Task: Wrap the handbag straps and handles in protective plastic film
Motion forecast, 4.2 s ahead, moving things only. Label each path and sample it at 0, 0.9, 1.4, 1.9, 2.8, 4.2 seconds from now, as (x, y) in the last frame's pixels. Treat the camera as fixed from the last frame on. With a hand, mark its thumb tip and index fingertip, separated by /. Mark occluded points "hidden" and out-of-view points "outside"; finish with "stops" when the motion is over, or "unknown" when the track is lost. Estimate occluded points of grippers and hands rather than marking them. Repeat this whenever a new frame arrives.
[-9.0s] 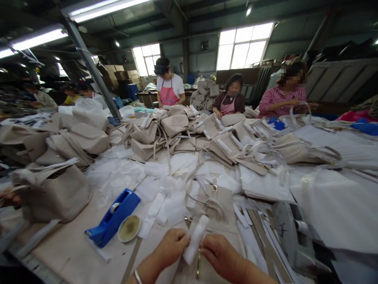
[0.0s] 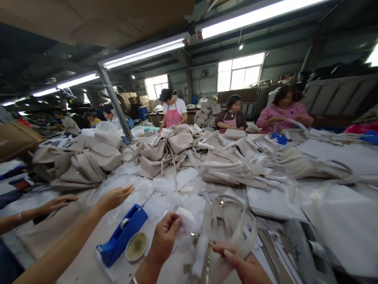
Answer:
beige handbag with shoulder strap: (227, 237) (215, 235) (195, 192) (218, 229) (228, 242) (228, 251)
clear plastic film sleeve: (185, 223) (197, 226) (159, 212) (200, 236) (206, 261) (198, 252)
left hand: (181, 219)/(181, 221) (194, 225)/(192, 231) (148, 205)/(146, 206) (197, 236)/(202, 241) (209, 256)/(213, 259) (200, 254)/(193, 263)
right hand: (224, 253)/(214, 250) (199, 257)/(193, 264) (182, 200)/(179, 205) (209, 230)/(202, 237) (209, 256)/(208, 272) (228, 227)/(220, 236)

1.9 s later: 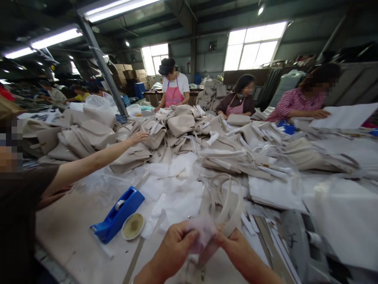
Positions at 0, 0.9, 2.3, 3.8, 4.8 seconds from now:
beige handbag with shoulder strap: (224, 225) (235, 240) (236, 252) (215, 239) (223, 228)
clear plastic film sleeve: (202, 230) (208, 258) (199, 246) (202, 244) (208, 239)
left hand: (199, 231)/(203, 234) (213, 253)/(215, 254) (201, 249)/(193, 257) (203, 247)/(204, 257) (201, 238)/(204, 229)
right hand: (214, 226)/(205, 231) (213, 255)/(211, 270) (238, 226)/(226, 232) (217, 251)/(208, 227) (215, 241)/(214, 259)

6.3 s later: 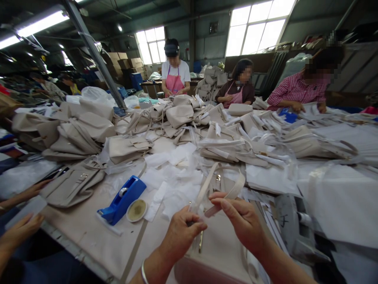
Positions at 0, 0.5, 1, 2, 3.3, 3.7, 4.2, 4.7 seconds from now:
beige handbag with shoulder strap: (216, 217) (215, 208) (209, 212) (217, 193) (198, 222) (199, 222) (198, 216) (206, 216)
clear plastic film sleeve: (200, 215) (196, 212) (203, 226) (204, 208) outside outside (168, 273) (164, 263)
left hand: (205, 225)/(205, 228) (204, 222)/(206, 226) (206, 236)/(206, 244) (206, 199)/(208, 204) outside (174, 249)/(174, 241) (172, 244)/(172, 244) (178, 217)/(178, 220)
right hand: (221, 203)/(211, 211) (208, 228)/(198, 219) (213, 184)/(206, 187) (207, 196)/(202, 193) (177, 236)/(180, 240) (173, 240)/(175, 240) (183, 218)/(179, 221) (183, 206)/(179, 209)

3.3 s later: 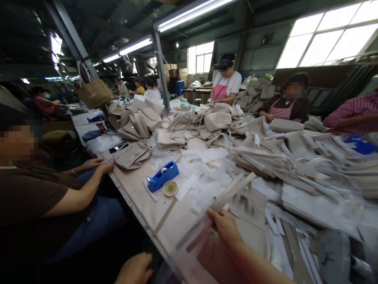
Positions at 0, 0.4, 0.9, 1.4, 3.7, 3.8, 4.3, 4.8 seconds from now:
beige handbag with shoulder strap: (227, 207) (231, 205) (229, 201) (237, 203) (256, 191) (254, 193) (251, 204) (248, 204)
clear plastic film sleeve: (192, 241) (196, 241) (201, 228) (200, 220) (239, 198) (230, 202) (223, 210) (226, 217)
left hand: (167, 252)/(167, 252) (207, 215)/(207, 211) (205, 213)/(204, 213) (213, 195)/(212, 198) (240, 192)/(236, 194) (240, 193)/(235, 194) (243, 199)/(240, 194) (240, 204)/(235, 200)
right hand: (209, 209)/(209, 215) (208, 208)/(207, 212) (217, 197)/(212, 200) (219, 188)/(213, 191) (242, 192)/(238, 196) (243, 196)/(241, 201) (244, 203)/(244, 197) (245, 201)/(243, 204)

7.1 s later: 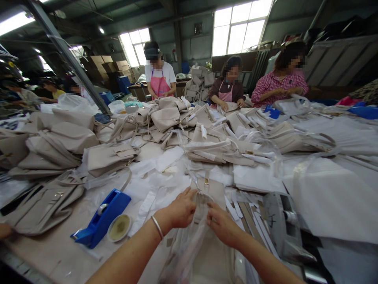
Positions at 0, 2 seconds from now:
clear plastic film sleeve: (189, 245) (189, 233)
left hand: (192, 216)/(195, 216) (200, 201)/(197, 201)

